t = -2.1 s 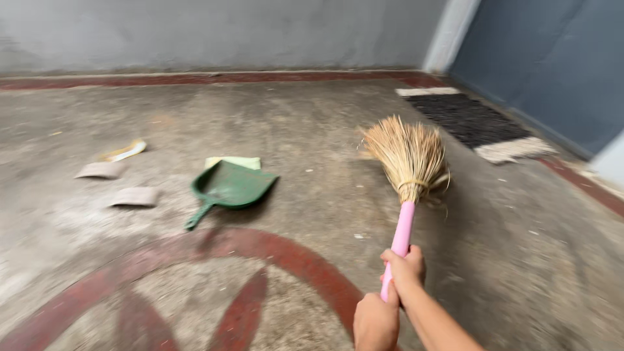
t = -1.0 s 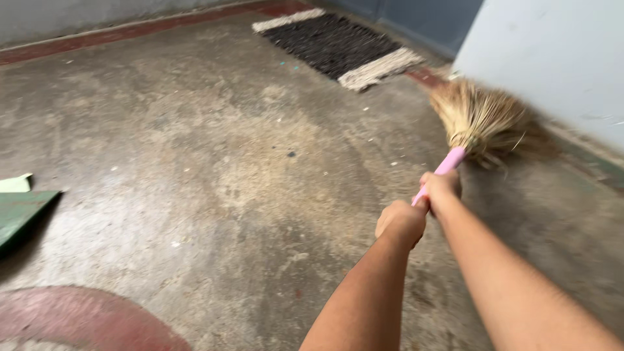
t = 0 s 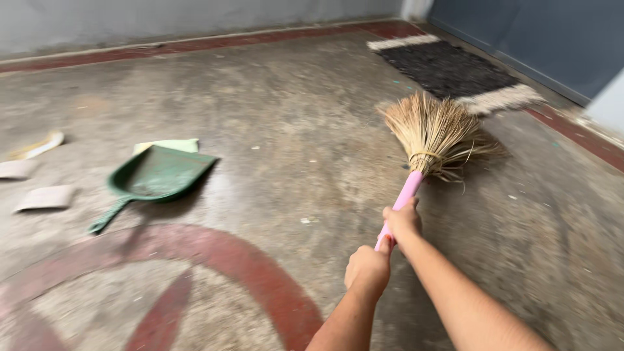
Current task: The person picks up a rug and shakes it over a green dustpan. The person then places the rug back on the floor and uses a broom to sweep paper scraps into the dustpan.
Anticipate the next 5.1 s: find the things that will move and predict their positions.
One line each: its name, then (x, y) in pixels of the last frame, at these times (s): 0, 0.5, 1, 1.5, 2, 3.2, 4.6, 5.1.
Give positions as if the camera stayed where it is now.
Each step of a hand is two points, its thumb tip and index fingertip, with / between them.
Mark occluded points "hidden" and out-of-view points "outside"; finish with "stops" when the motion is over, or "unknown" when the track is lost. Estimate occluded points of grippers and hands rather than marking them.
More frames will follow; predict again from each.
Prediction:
straw broom with pink handle: (421, 165) (272, 175) (343, 196) (253, 180) (252, 177) (241, 190) stops
green plastic dustpan: (159, 175) (159, 175) (159, 175) (159, 175) (159, 175) (159, 175) (169, 161) (161, 159)
left hand: (387, 237)/(376, 260) (242, 278)/(243, 309) (272, 275)/(266, 309) (211, 282)/(217, 314) (205, 264)/(205, 293) (129, 228)/(107, 224) (148, 223)/(171, 221) (133, 220)/(162, 223)
right hand: (388, 213)/(406, 203) (251, 240)/(278, 212) (301, 238)/(331, 226) (224, 247)/(257, 220) (204, 250)/(219, 238) (138, 225)/(161, 217) (145, 219)/(152, 225) (142, 216)/(146, 221)

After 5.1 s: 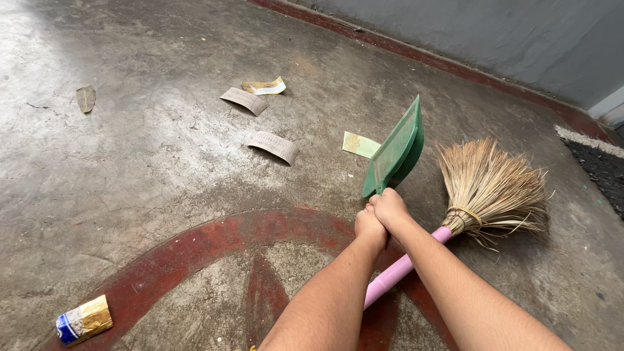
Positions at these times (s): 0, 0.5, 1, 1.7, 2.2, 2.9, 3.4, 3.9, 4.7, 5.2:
green plastic dustpan: (396, 152) (485, 154) outside outside outside outside outside outside stops
left hand: (370, 199)/(383, 211) (467, 199)/(472, 222) outside/(612, 272) outside outside outside outside outside outside (561, 240)/(526, 220)
right hand: (372, 197)/(371, 202) (468, 193)/(463, 199) (614, 236)/(606, 240) outside outside outside outside outside outside (524, 229)/(529, 228)

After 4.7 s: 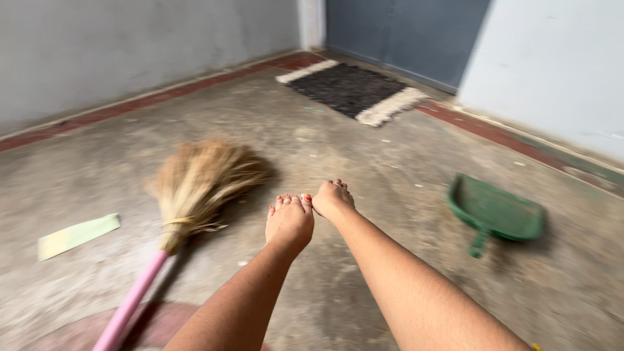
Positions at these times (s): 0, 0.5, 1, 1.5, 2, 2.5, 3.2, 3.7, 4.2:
straw broom with pink handle: (176, 232) (176, 232) (176, 232) (172, 247) (209, 213) (279, 234) (107, 240) (262, 238) (103, 266)
light green paper scrap: (78, 236) (78, 236) (78, 236) (78, 236) (78, 236) (78, 236) (78, 236) (78, 236) (67, 255)
left hand: (304, 198)/(294, 195) (176, 231)/(170, 227) (99, 309)/(96, 305) outside (178, 328)/outside (191, 320)/outside outside outside outside
right hand: (311, 196)/(332, 183) (196, 225)/(213, 214) (148, 286)/(156, 257) outside (152, 320)/(176, 291) (206, 317)/(253, 283) (96, 349)/(128, 286) (213, 325)/(259, 284) outside/(125, 303)

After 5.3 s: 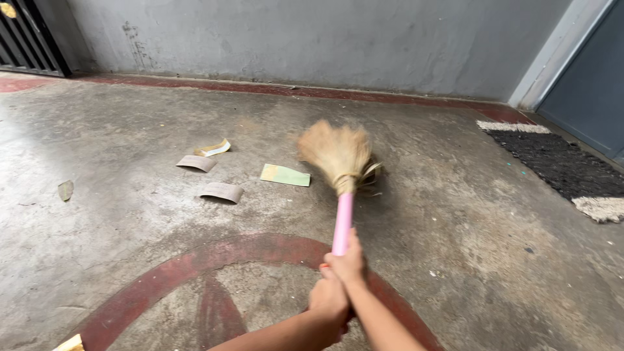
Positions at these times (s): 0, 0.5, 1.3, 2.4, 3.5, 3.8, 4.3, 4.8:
straw broom with pink handle: (345, 185) (526, 159) (457, 174) (530, 152) (343, 127) (407, 112) (400, 164) (376, 116)
left hand: (323, 263)/(348, 299) (488, 202)/(501, 226) (416, 216)/(425, 237) (466, 189)/(469, 216) (347, 180)/(362, 201) (379, 159)/(391, 182) (381, 199)/(383, 215) (373, 158)/(384, 176)
right hand: (330, 255)/(355, 225) (485, 201)/(496, 199) (420, 215)/(449, 199) (471, 189)/(510, 179) (335, 180)/(343, 158) (381, 158)/(391, 148) (383, 197)/(387, 197) (377, 156)/(382, 153)

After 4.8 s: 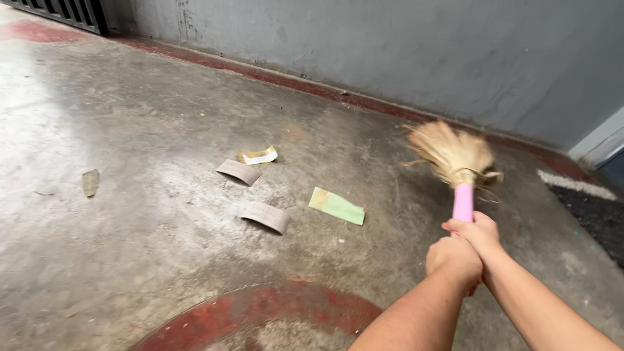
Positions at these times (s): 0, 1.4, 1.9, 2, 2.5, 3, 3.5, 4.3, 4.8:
straw broom with pink handle: (463, 179) (440, 156) outside outside (522, 205) (424, 161) (535, 181) (405, 144) (515, 161)
left hand: (456, 236)/(464, 262) (426, 203)/(425, 226) (579, 254)/(576, 282) (586, 269)/(578, 294) (480, 237)/(481, 263) (415, 194)/(421, 211) (519, 213)/(516, 230) (417, 186)/(420, 199) (493, 197)/(488, 215)
right hand: (447, 224)/(454, 221) (403, 195)/(413, 187) (568, 252)/(586, 250) (574, 270)/(591, 272) (477, 234)/(504, 227) (396, 192)/(400, 185) (500, 206)/(505, 204) (397, 182)/(402, 177) (486, 198)/(485, 199)

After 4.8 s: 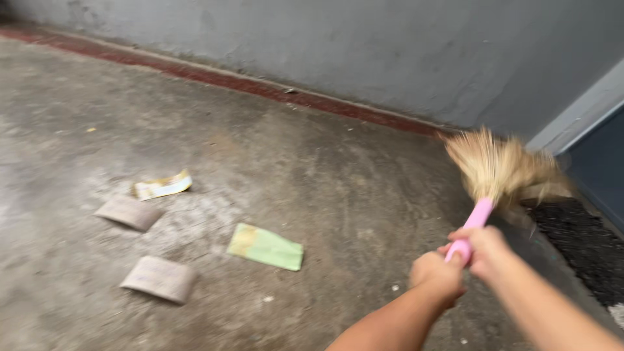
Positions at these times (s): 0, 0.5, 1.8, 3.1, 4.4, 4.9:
straw broom with pink handle: (487, 195) (439, 193) (540, 215) (348, 151) (320, 141) (348, 163)
left hand: (463, 249)/(458, 270) (420, 237)/(417, 259) (507, 240)/(495, 265) (349, 211)/(353, 232) (308, 199)/(306, 226) (329, 198)/(331, 219)
right hand: (456, 236)/(455, 236) (403, 226)/(411, 217) (492, 233)/(500, 238) (326, 196)/(338, 177) (297, 191)/(309, 182) (324, 196)/(327, 200)

